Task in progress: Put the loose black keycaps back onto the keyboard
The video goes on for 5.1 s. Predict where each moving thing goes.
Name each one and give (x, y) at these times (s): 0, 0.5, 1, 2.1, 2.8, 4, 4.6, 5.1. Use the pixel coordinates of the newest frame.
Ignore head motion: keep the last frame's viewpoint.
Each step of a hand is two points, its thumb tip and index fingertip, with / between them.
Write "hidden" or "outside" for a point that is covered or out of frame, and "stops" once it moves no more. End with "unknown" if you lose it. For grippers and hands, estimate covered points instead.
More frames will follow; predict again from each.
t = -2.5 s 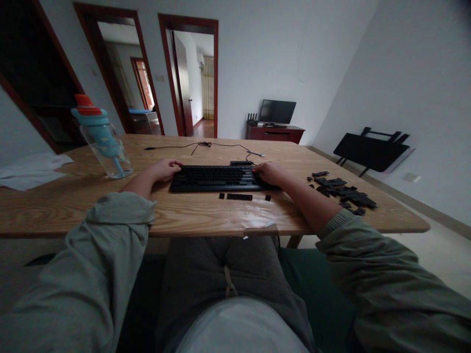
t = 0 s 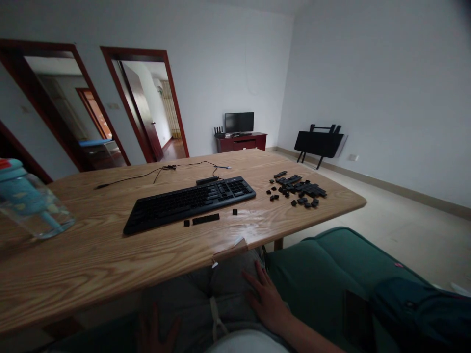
black keycap: hidden hidden (310, 205) (214, 208) (216, 212) (238, 198) (248, 204) (249, 206)
right hand: (251, 296)/(245, 274) (259, 298)/(251, 274) (298, 206)/(300, 203) (210, 210)/(206, 212) (213, 213)/(210, 214) (235, 198)/(235, 198) (247, 205)/(247, 206) (237, 213)/(235, 214)

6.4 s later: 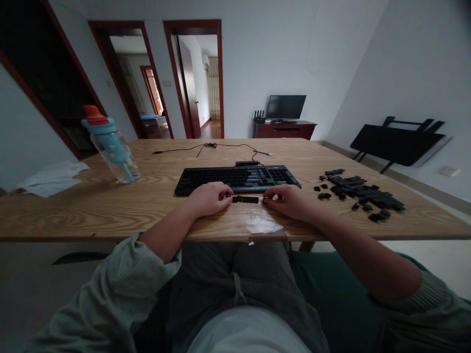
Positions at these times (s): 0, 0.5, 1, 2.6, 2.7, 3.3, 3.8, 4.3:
black keycap: hidden hidden hidden hidden (375, 214) (264, 216) (238, 210) (238, 210)
left hand: (232, 199)/(232, 197) (235, 199)/(234, 198) (234, 200)/(234, 200) (171, 161)/(169, 163) (170, 163)/(168, 164) stops
right hand: (266, 200)/(263, 200) (265, 201)/(261, 201) (250, 194)/(246, 195) unknown

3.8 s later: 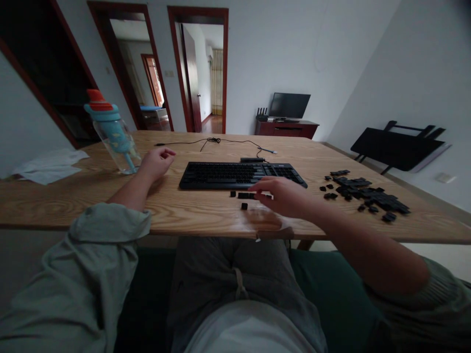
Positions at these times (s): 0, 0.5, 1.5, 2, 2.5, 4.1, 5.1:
black keycap: (389, 217) (389, 217) (389, 217) (389, 217) (374, 205) (230, 206) (230, 206)
black keycap: hidden hidden hidden hidden hidden (394, 215) (295, 187)
right hand: (258, 195)/(249, 192) (305, 192)/(297, 189) (268, 203)/(265, 202) (402, 211)/(393, 212) (373, 212)/(369, 208) (407, 201)/(399, 200) (300, 189)/(296, 187)

